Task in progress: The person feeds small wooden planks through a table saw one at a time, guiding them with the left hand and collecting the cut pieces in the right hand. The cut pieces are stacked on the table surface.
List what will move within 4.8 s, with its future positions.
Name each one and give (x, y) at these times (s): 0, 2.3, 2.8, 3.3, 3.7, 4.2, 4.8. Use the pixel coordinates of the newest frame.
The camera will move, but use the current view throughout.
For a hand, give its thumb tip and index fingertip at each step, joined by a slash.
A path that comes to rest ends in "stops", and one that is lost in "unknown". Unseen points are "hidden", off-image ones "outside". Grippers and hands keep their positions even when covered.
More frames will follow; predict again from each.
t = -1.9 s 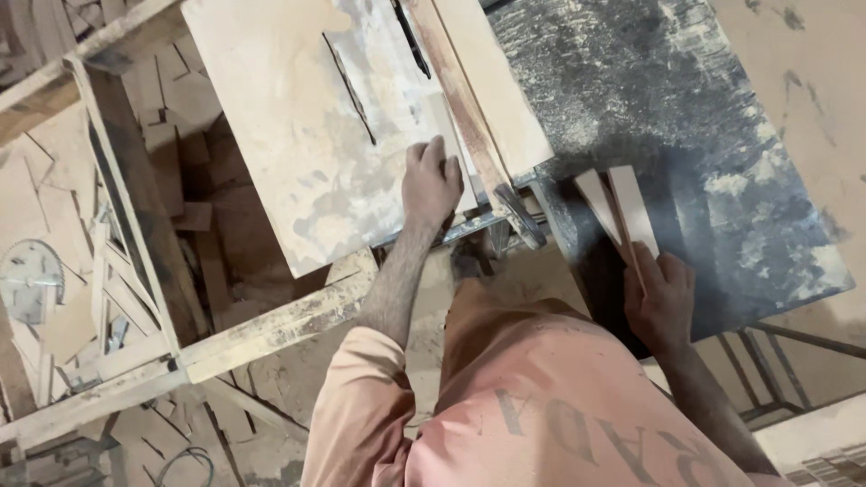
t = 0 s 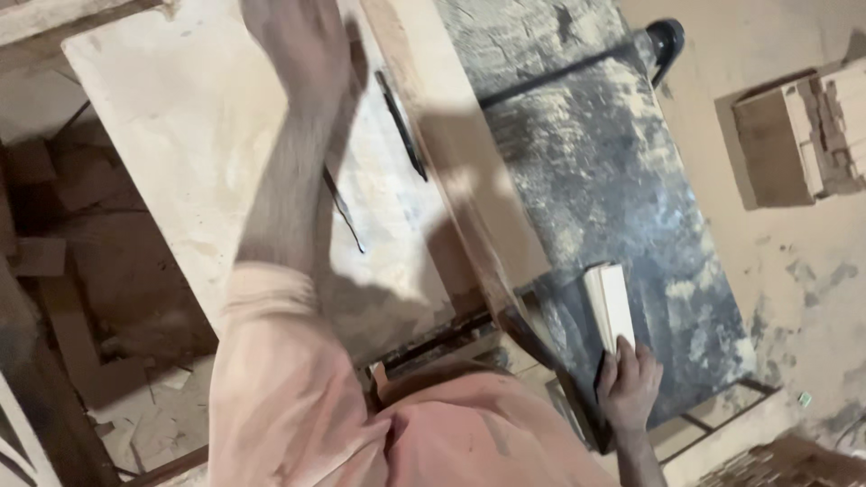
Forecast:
small bunch of wooden planks: (610, 314) (587, 346) (585, 292) (562, 336) (595, 327) (607, 314) (625, 321)
thin pale wooden plank: hidden hidden hidden (419, 280) (384, 250) (434, 248) (417, 152)
right hand: (611, 356)/(625, 338) (597, 388)/(613, 372) (586, 368)/(595, 344) (556, 375)/(567, 341) (592, 368)/(603, 366) (613, 351)/(626, 340) (629, 358)/(645, 345)

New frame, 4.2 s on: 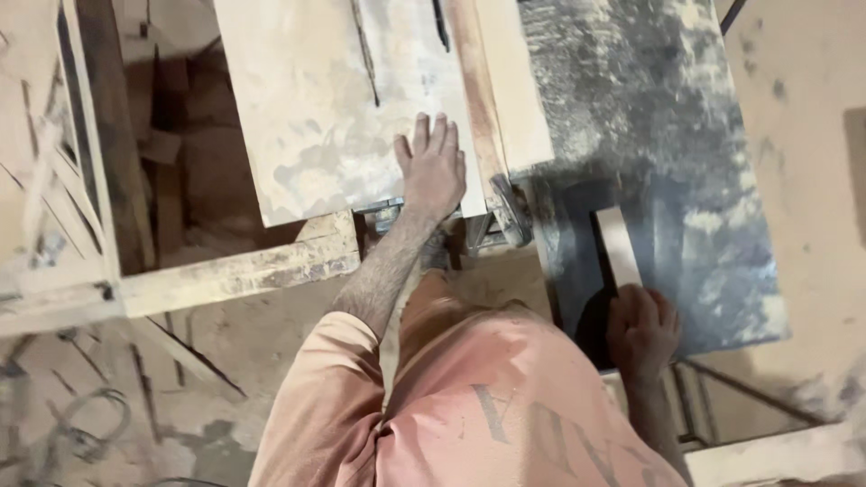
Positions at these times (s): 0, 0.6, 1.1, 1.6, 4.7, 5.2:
small bunch of wooden planks: (618, 257) (639, 273) (645, 287) (644, 245) hidden hidden
thin pale wooden plank: (453, 152) (456, 61) hidden hidden hidden hidden
left hand: (458, 154)/(447, 122) (459, 64)/(450, 34) unknown
right hand: (618, 297)/(634, 287) (637, 313)/(655, 297) (646, 327)/(664, 308) (629, 285)/(646, 270) outside unknown

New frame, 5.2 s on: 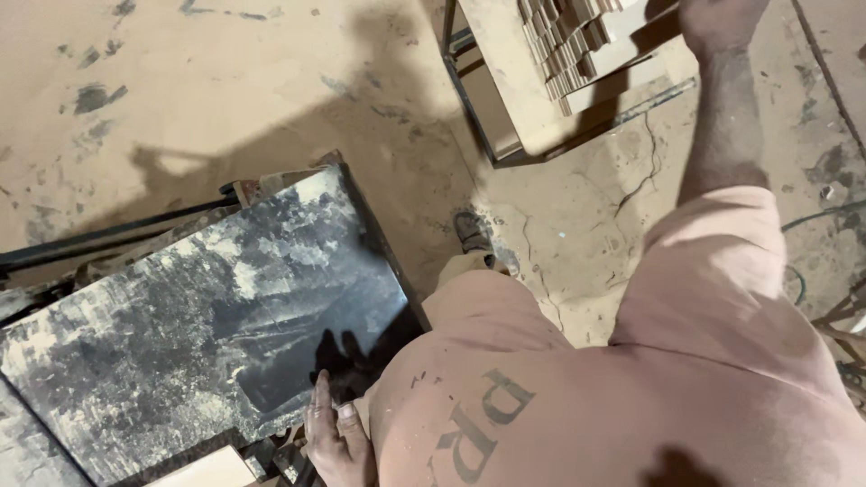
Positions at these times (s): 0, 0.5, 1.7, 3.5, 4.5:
small bunch of wooden planks: hidden outside (275, 287) (278, 276) (311, 304)
left hand: (345, 401)/(319, 375) (355, 382)/(332, 357) (240, 446)/(238, 458) outside (260, 438)/(234, 452)

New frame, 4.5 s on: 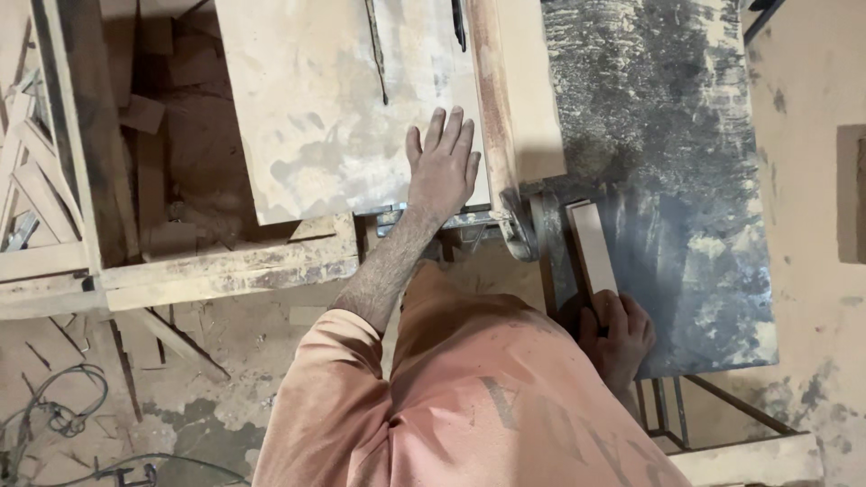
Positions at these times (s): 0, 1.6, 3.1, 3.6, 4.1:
small bunch of wooden planks: (593, 260) (612, 244) (602, 267) (604, 284) (620, 219)
left hand: (473, 156)/(465, 122) (488, 82)/(498, 46) (465, 56)/(455, 23) unknown
right hand: (586, 310)/(609, 293) (609, 302)/(612, 283) (610, 310)/(618, 297) (604, 324)/(626, 311) (611, 272)/(621, 260)

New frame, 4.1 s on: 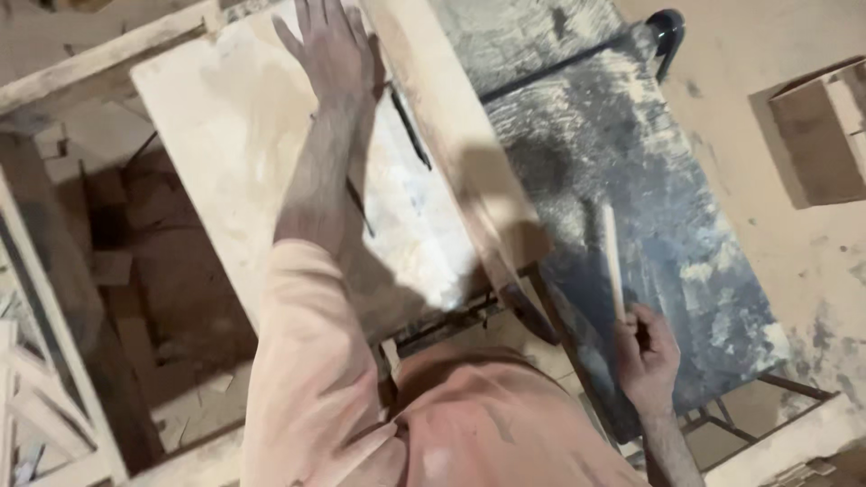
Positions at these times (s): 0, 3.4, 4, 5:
thick stack of wooden planks: hidden outside outside (739, 433)
left hand: outside outside outside (652, 376)/(653, 359)

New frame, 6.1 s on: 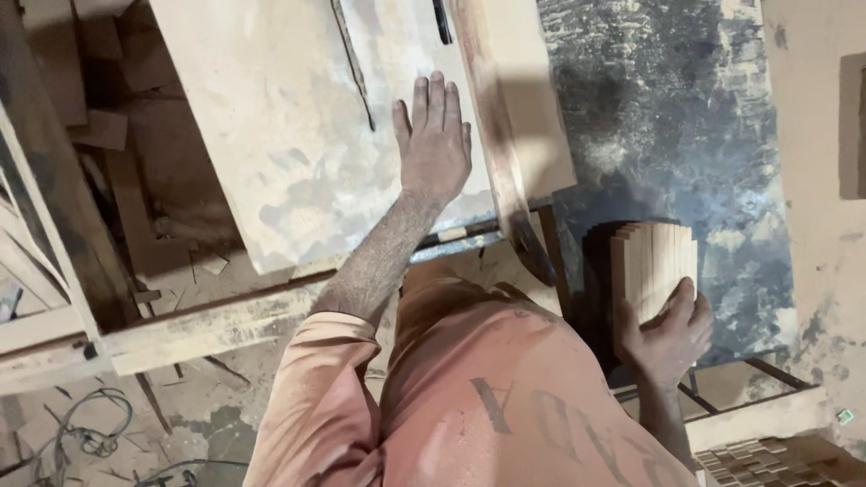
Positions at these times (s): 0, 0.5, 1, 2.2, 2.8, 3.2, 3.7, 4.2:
thick stack of wooden planks: (655, 277) (653, 270) (644, 262) (668, 259) (670, 255) (672, 260) (666, 268) (651, 260)
thin pale wooden plank: (449, 124) (420, 29) hidden hidden hidden hidden hidden hidden
thin pale wooden plank: hidden hidden hidden (630, 245) (461, 135) (452, 83) outside hidden
left hand: (464, 124)/(447, 83) (433, 17)/outside outside (611, 238)/(635, 185) (465, 132)/(449, 98) (454, 86)/(436, 48) outside outside
right hand: (625, 300)/(689, 280) (618, 295)/(687, 282) (609, 290)/(676, 277) (617, 291)/(677, 262) (626, 286)/(688, 260) (632, 298)/(690, 270) (625, 306)/(684, 279) (611, 303)/(669, 282)

